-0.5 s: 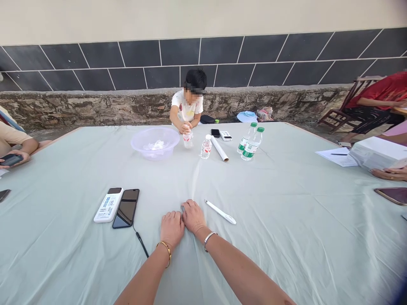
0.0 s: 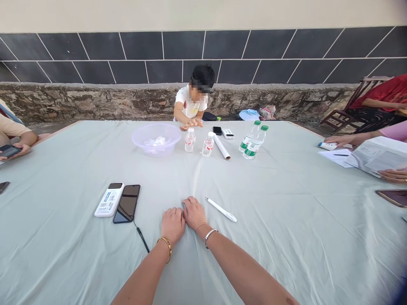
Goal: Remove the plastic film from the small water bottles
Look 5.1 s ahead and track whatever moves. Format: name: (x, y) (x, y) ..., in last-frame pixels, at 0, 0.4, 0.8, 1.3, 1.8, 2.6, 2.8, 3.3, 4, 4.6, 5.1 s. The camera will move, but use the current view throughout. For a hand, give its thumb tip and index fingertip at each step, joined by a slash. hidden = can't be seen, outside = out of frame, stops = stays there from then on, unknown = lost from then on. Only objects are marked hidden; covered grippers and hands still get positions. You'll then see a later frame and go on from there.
small water bottle with red label: (189, 141) (189, 141) (187, 138) (184, 162) (187, 234) (185, 241) (184, 240) (185, 241) (185, 240) (193, 237) (193, 249)
white utility knife: (221, 210) (221, 210) (221, 210) (221, 210) (221, 210) (203, 224) (208, 255) (224, 212) (231, 231) stops
clear plastic film: hidden hidden hidden hidden (187, 237) (184, 242) (183, 241) (184, 244) (186, 243) (189, 219) (177, 232)
left hand: (180, 215)/(181, 218) (181, 217)/(182, 219) (183, 220)/(184, 222) (178, 211)/(178, 207) (181, 223)/(187, 223) (176, 226)/(187, 227) (175, 224)/(186, 229) (176, 226)/(187, 229) (176, 224)/(186, 227) (189, 227)/(181, 224) (160, 221)/(164, 232)
right hand: (188, 208)/(182, 204) (189, 186)/(186, 182) (185, 147)/(198, 143) (183, 172)/(190, 172) (217, 211)/(217, 204) (206, 226)/(199, 224) (213, 258)/(202, 254) (226, 217)/(224, 214) (213, 226)/(215, 214) (188, 239)/(193, 224) (190, 238)/(189, 228)

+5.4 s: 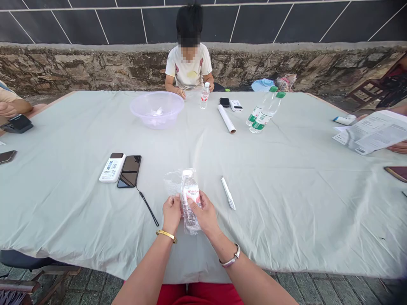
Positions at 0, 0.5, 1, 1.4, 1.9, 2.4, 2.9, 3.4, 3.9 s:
small water bottle with red label: (191, 202) (185, 200) (192, 198) (199, 194) (202, 192) (208, 179) (210, 165) stops
clear plastic film: (176, 186) (170, 186) (171, 193) (171, 200) (160, 201) (126, 199) (153, 209) (198, 239) (173, 220)
right hand: (190, 198)/(190, 191) (186, 196)/(189, 186) (193, 194)/(194, 184) (195, 197)/(205, 178) (199, 198)/(203, 187) (202, 186)/(211, 174) (201, 171)/(215, 162) (214, 200)/(166, 209) (202, 238)/(193, 244)

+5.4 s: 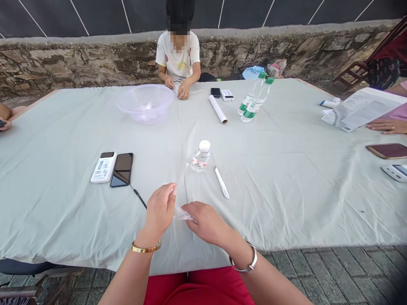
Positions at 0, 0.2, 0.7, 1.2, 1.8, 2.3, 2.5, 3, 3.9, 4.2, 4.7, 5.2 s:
small water bottle with red label: (201, 157) (201, 157) (201, 157) (201, 157) (202, 121) (203, 110) (204, 106) stops
clear plastic film: (181, 213) (187, 201) (173, 193) (169, 189) (162, 177) (162, 163) (167, 165) (153, 102) (155, 98) stops
left hand: (175, 190)/(176, 186) (176, 192)/(182, 199) (171, 184)/(172, 179) (168, 178)/(166, 179) (160, 167)/(159, 166) (161, 157)/(160, 155) (167, 159)/(165, 156) (151, 96)/(150, 98) (178, 182)/(175, 171) (178, 181)/(176, 171) stops
right hand: (189, 217)/(182, 213) (187, 200)/(184, 195) (171, 207)/(171, 184) (196, 168)/(203, 161) (196, 133)/(203, 129) unknown

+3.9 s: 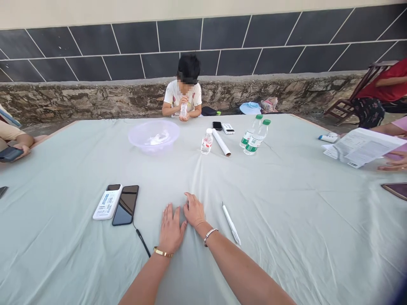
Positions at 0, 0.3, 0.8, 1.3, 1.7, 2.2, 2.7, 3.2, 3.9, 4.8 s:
small water bottle with red label: (184, 110) (184, 110) (184, 110) (184, 110) (183, 135) (183, 160) (181, 250) (194, 252) (180, 233) (194, 243)
white utility knife: (231, 224) (231, 224) (231, 224) (231, 224) (231, 224) (231, 224) (231, 224) (214, 209) (222, 221) (223, 231)
clear plastic film: hidden hidden hidden hidden (187, 136) (191, 167) (182, 230) (185, 237) (177, 227) (191, 237)
left hand: (182, 220)/(178, 208) (181, 220)/(179, 207) (181, 220)/(179, 207) (184, 223)/(182, 208) (188, 227)/(184, 206) (181, 217)/(177, 204) (176, 217)/(182, 218) (176, 217)/(188, 222) (168, 209)/(181, 214) (181, 217)/(189, 223)
right hand: (187, 203)/(183, 193) (187, 204)/(183, 196) (188, 204)/(184, 195) (189, 168)/(193, 162) (182, 145)/(192, 139) (185, 176)/(191, 172) (200, 236)/(201, 220) (219, 214)/(216, 216) (230, 226)/(222, 224) (193, 230)/(192, 214)

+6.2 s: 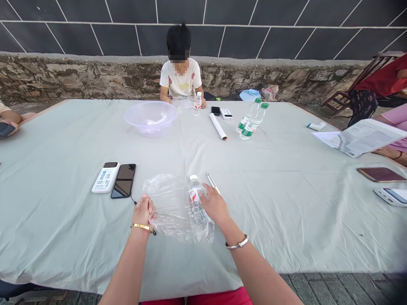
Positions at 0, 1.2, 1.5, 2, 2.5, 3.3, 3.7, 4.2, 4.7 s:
small water bottle with red label: (198, 199) (207, 168) (202, 167) stops
clear plastic film: (173, 208) (156, 193) (145, 196) (170, 258) (178, 222) (172, 213) (179, 212) (180, 203) (175, 203)
left hand: (148, 192)/(148, 203) (138, 199)/(129, 209) (165, 207)/(155, 218) (189, 228)/(179, 240) unknown
right hand: (200, 193)/(202, 183) (202, 177)/(211, 166) (197, 175)/(207, 164) (178, 214)/(159, 226) (192, 232)/(186, 235) (186, 236)/(182, 239) (185, 206)/(186, 201) (179, 205)/(176, 207) (183, 199)/(180, 202)

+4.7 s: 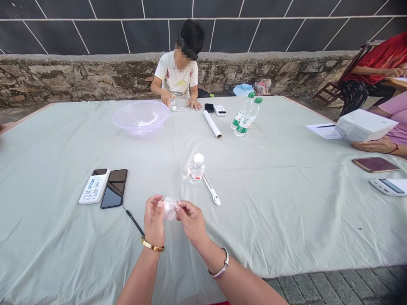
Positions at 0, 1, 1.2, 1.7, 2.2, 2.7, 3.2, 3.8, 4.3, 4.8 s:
small water bottle with red label: (196, 169) (195, 166) (195, 165) (196, 130) (197, 122) stops
clear plastic film: (169, 208) (164, 205) (157, 186) (166, 185) (164, 183) (146, 113) (146, 121) stops
left hand: (160, 201)/(161, 198) (155, 190)/(164, 191) (155, 173)/(156, 175) (165, 171)/(165, 174) (162, 168)/(164, 170) (139, 105)/(145, 115) (178, 190)/(178, 195) (179, 211)/(180, 202) (184, 222)/(177, 206) (184, 219)/(176, 204)
right hand: (176, 206)/(173, 209) (190, 176)/(197, 175) (190, 175)/(196, 175) (192, 140)/(198, 138) unknown

